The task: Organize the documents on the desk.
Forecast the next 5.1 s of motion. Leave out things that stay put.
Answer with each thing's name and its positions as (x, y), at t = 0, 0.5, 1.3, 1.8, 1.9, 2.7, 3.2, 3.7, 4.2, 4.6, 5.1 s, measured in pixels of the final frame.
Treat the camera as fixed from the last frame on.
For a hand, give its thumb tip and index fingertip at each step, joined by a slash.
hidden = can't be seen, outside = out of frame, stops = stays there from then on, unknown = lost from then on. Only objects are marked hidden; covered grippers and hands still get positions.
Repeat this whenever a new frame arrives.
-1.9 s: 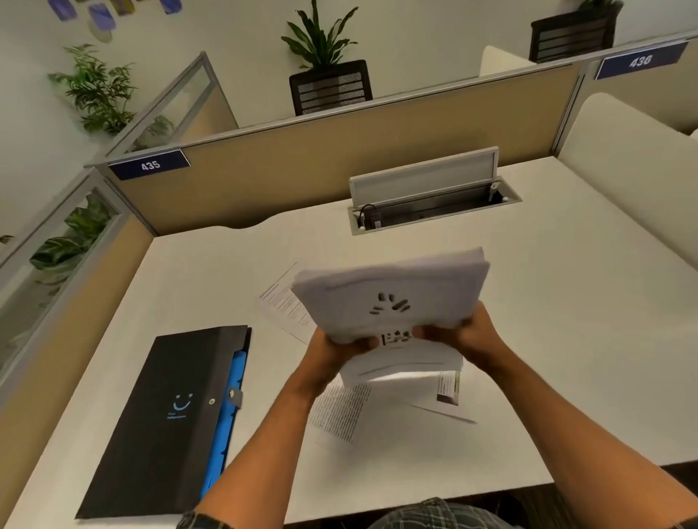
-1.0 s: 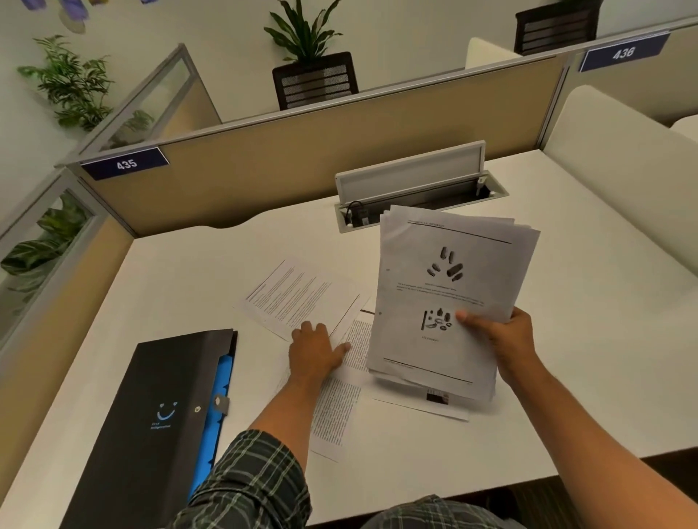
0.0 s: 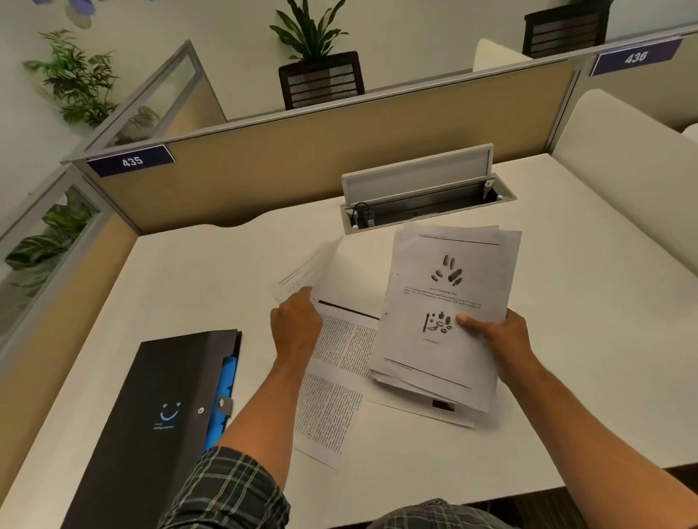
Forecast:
stack of printed papers: (445, 314) (428, 333) (394, 344) (362, 352) (360, 357) (361, 365) (355, 360) (345, 344) (388, 339) (412, 306) (433, 315)
sheet with short text paragraphs: (309, 273) (393, 252) (398, 340) (364, 347) (362, 352) (363, 359) (358, 358) (339, 339) hidden hidden hidden
sheet with yellow and purple stripe: (428, 407) (428, 407) (437, 371) (442, 354) (440, 355) (423, 333) (467, 254) (424, 287) (399, 336) (417, 306) (434, 317)
left hand: (303, 301)/(311, 301) (372, 316)/(397, 304) (352, 333)/(354, 328) (331, 341)/(330, 330) (330, 346)/(329, 335) (335, 356)/(330, 349) (328, 352)/(324, 348) (330, 333)/(325, 324) (340, 300)/(354, 306) (373, 293)/(375, 289) (397, 327)/(389, 316)
right hand: (457, 321)/(468, 305) (436, 324)/(444, 309) (425, 315)/(434, 330) (422, 317)/(444, 318) (425, 328)/(467, 323) (412, 333)/(418, 322) (469, 264)/(485, 254) (461, 249)/(451, 256) (415, 304)/(415, 292) (439, 292)/(444, 268) (453, 325)/(457, 295)

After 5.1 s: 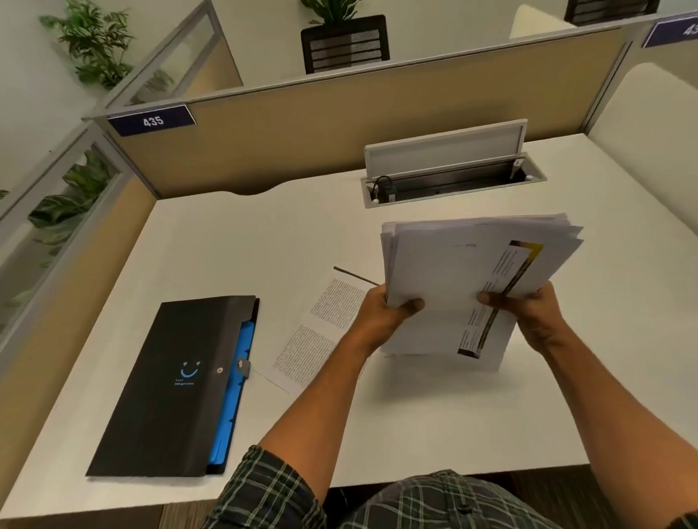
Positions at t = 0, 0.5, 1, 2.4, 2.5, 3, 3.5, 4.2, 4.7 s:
stack of printed papers: (464, 289) (482, 272) (481, 278) (422, 262) (423, 274) (426, 271) (418, 280) (408, 308) (411, 272)
sheet with yellow and purple stripe: (464, 291) (481, 274) (479, 281) hidden hidden hidden hidden hidden hidden
sheet with two-column text: (322, 330) (344, 337) (349, 315) (428, 264) (429, 276) (432, 272) (423, 280) (410, 310) (413, 271)
left hand: (425, 298)/(416, 288) (331, 326)/(292, 316) (313, 297)/(303, 294) (389, 275)/(383, 256) (392, 284)/(385, 259) (367, 231)/(355, 212) (366, 259)/(366, 244) (352, 304)/(344, 291) (352, 287)/(354, 279)
right hand: (484, 300)/(490, 270) (500, 281)/(512, 262) (496, 281)/(509, 267) (448, 269)/(452, 244) (446, 278)/(453, 247) (446, 282)/(450, 272) (442, 249)/(441, 235) (452, 303)/(454, 283) (450, 291)/(457, 279)

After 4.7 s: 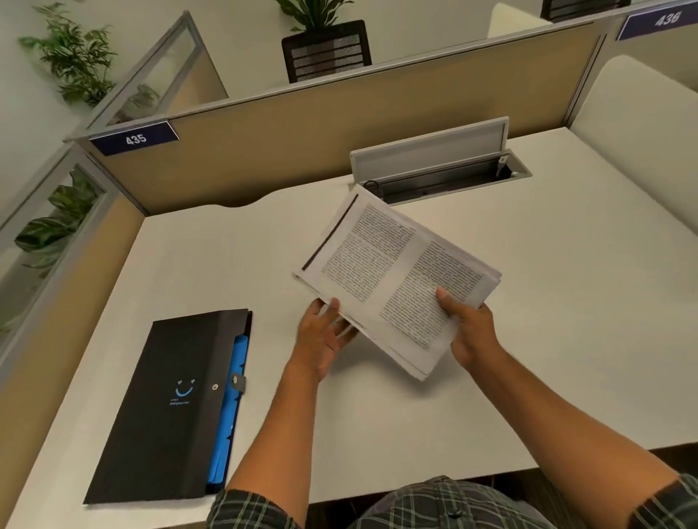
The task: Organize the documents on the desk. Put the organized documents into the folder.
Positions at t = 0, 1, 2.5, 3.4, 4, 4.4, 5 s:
stack of printed papers: (395, 280) (406, 325) (399, 334) (399, 334) (406, 331) stops
sheet with two-column text: (395, 280) (406, 325) (398, 334) (398, 334) (406, 331) stops
black and blue expanding folder: (177, 400) (177, 400) (162, 398) (282, 343) (302, 334) (304, 333) (298, 332)
left hand: (338, 299)/(339, 290) (366, 325)/(363, 326) (239, 368)/(213, 355) (257, 306)/(259, 307) (296, 300)/(297, 299) (297, 298)/(299, 295) (271, 288)/(282, 287)
right hand: (435, 296)/(441, 283) (432, 311)/(439, 302) (254, 372)/(247, 374) (353, 312)/(347, 311) (402, 313)/(438, 303) (407, 330)/(458, 308) (422, 319)/(437, 312)

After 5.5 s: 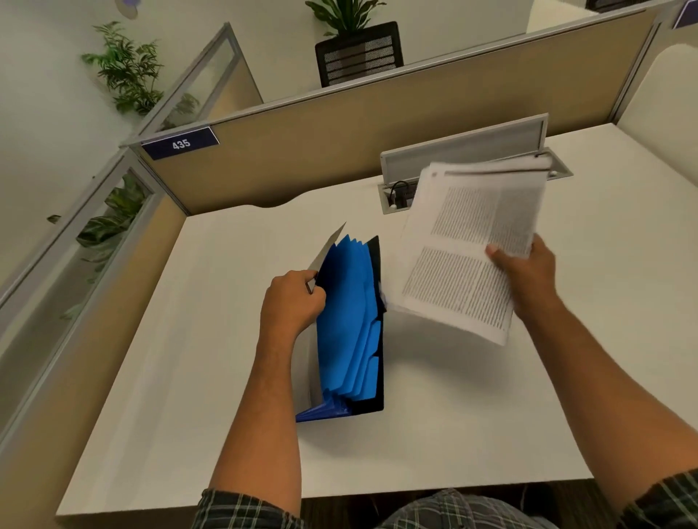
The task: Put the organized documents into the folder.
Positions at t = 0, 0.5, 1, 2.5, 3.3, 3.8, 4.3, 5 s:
stack of printed papers: (469, 249) (431, 248) (406, 296) (395, 310) hidden hidden hidden hidden
sheet with two-column text: (469, 249) (431, 248) (406, 296) (395, 310) hidden hidden hidden hidden
black and blue expanding folder: (340, 329) (337, 336) (330, 343) (381, 335) (380, 340) (379, 337) (377, 341) (348, 251)
left hand: (314, 288)/(320, 266) (317, 282)/(327, 271) (316, 278)/(323, 282) (362, 277)/(365, 288) (408, 347)/(400, 317) (411, 345)/(401, 316) (367, 341)/(320, 325) (327, 276)/(307, 254)
right hand: (489, 252)/(503, 232) (453, 235)/(460, 212) (403, 260)/(400, 234) (419, 287)/(457, 263) (417, 333)/(410, 320) (427, 349)/(417, 323) (418, 335)/(436, 314) (387, 253)/(397, 223)

